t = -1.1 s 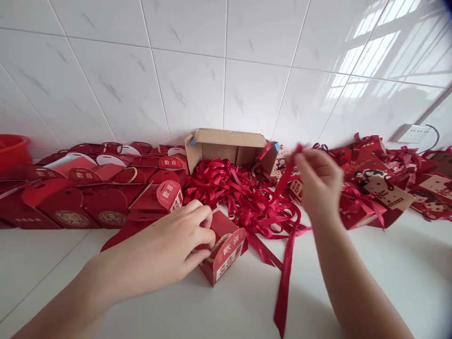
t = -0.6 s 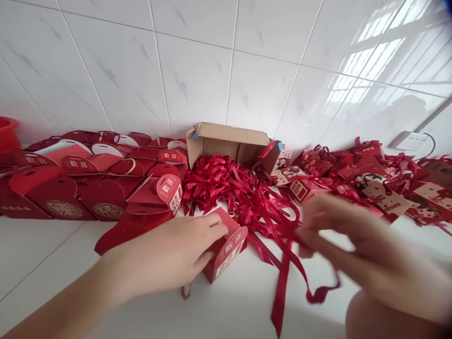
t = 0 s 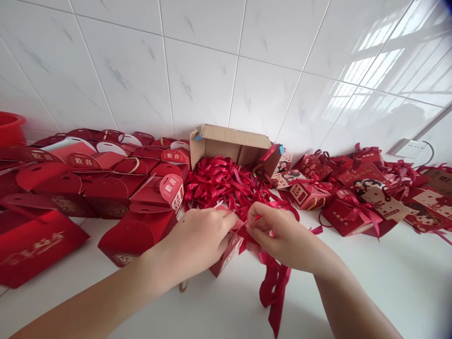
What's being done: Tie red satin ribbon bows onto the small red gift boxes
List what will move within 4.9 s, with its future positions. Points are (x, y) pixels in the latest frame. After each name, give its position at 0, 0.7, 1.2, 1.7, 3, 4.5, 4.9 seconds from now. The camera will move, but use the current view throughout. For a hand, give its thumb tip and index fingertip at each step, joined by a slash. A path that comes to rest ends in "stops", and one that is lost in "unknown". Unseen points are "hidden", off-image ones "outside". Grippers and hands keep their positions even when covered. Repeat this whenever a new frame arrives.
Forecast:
small red gift box with gold rope handle: (226, 249) (219, 240) (234, 252) (235, 255) (235, 252) (247, 263) (253, 276)
red satin ribbon: (269, 273) (267, 264) (265, 258) (260, 253) (242, 227) (229, 240) (238, 247)
left hand: (225, 231)/(232, 233) (212, 209)/(208, 207) (223, 216)/(225, 214) (220, 222)/(225, 220) unknown

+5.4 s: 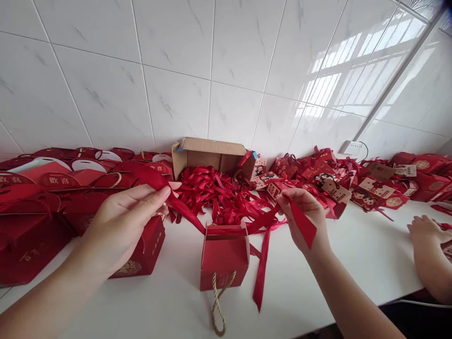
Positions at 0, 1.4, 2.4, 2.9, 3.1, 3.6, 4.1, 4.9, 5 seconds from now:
red satin ribbon: (225, 232) (232, 234) (227, 211) (227, 206) (228, 208) (232, 235) (231, 238) stops
left hand: (172, 191)/(173, 191) (206, 166)/(206, 166) (230, 192)/(228, 178) (229, 189)/(232, 170) (199, 193)/(210, 172) (158, 243)/(185, 234) (207, 236)/(209, 232) (229, 258)/(230, 231) (229, 258)/(231, 231)
right hand: (280, 198)/(284, 196) (272, 179)/(271, 185) (247, 204)/(232, 204) (247, 196)/(237, 193) (271, 207)/(270, 219) (293, 246)/(307, 261) (274, 232)/(270, 228) (240, 251)/(230, 241) (240, 252)/(230, 242)

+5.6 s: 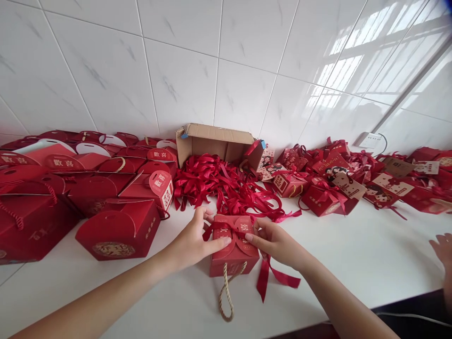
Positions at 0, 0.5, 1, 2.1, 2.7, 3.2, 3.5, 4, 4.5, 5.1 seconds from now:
small red gift box with gold rope handle: (233, 246) (235, 245) (236, 245) (240, 250) (236, 249) (234, 249) (232, 250) (229, 249) (227, 253) (221, 258)
red satin ribbon: (234, 230) (235, 235) (236, 237) (240, 236) (233, 229) (247, 211) (238, 216) (231, 218) (234, 219) (227, 224)
left hand: (229, 235)/(215, 217) (230, 239)/(210, 245) (228, 242)/(199, 243) (234, 236)/(238, 225) (226, 226)/(203, 238) (249, 196)/(253, 198) (231, 223)/(230, 220) (229, 226)/(226, 227) (228, 225)/(228, 226) (225, 225)/(220, 225)
right hand: (247, 233)/(253, 238) (249, 235)/(269, 243) (257, 233)/(278, 241) (241, 236)/(238, 238) (234, 228)/(233, 227) (233, 227)/(248, 244) (235, 223)/(244, 235) (237, 223)/(234, 218) (233, 230)/(233, 233) (229, 227)/(226, 236)

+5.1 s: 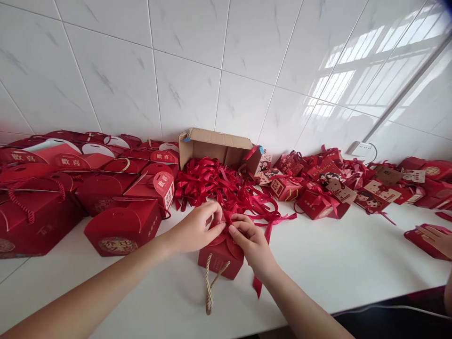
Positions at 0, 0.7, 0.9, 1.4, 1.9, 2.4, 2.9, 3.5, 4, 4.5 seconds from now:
small red gift box with gold rope handle: (222, 252) (227, 263) (227, 261) (228, 263) (227, 263) (228, 262) (228, 261) (227, 264) (227, 262) (228, 258)
red satin ribbon: (227, 222) (228, 243) (228, 243) (228, 241) (226, 247) (228, 249) (228, 245) (230, 246) (234, 241) (234, 239)
left hand: (225, 223)/(220, 223) (225, 231)/(228, 234) (224, 233)/(230, 237) (220, 229)/(228, 237) (218, 241)/(222, 238) (222, 250)/(218, 247) (226, 234)/(212, 242) (235, 234)/(232, 236) (236, 236)/(222, 240) (237, 235)/(232, 238)
right hand: (229, 224)/(226, 234) (245, 239)/(236, 238) (242, 260)/(236, 247) (237, 233)/(224, 238) (235, 249)/(219, 256) (239, 242)/(224, 255) unknown

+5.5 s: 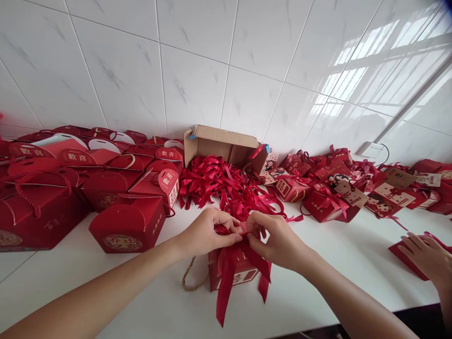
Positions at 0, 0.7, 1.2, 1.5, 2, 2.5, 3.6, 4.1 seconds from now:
red satin ribbon: (237, 242) (237, 242) (236, 242) (233, 242) (235, 243) (237, 246) (245, 246) (245, 250)
left hand: (243, 238)/(229, 243) (243, 237)/(234, 241) (244, 238)/(234, 239) (242, 235)/(235, 235) (241, 237)/(236, 238) (243, 241)/(235, 242) (246, 244)/(234, 245) (243, 248)/(229, 250)
right hand: (254, 240)/(253, 239) (255, 240)/(246, 243) (251, 234)/(244, 238) (241, 238)/(240, 242) (242, 236)/(246, 247) (244, 234)/(252, 249) (259, 246)/(267, 246) (258, 256)/(265, 253)

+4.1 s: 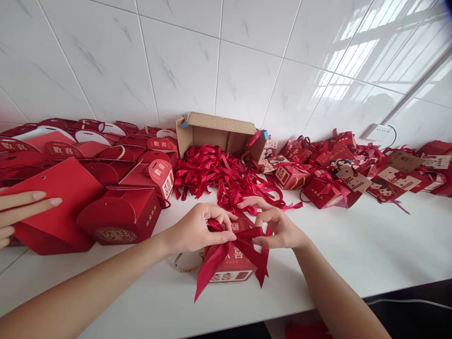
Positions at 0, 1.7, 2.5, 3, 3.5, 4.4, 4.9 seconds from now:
small red gift box with gold rope handle: (230, 254) (374, 214) stops
red satin ribbon: (237, 239) (385, 200) stops
plain red gift box: (56, 207) (56, 207) (165, 214) (212, 217) (218, 218) (220, 211) (213, 201)
right hand: (252, 244)/(260, 241) (302, 235)/(298, 223) (265, 228)/(257, 213) (229, 200)/(232, 176) (277, 132)/(272, 140) (254, 173)/(253, 174) (252, 145)/(247, 145)

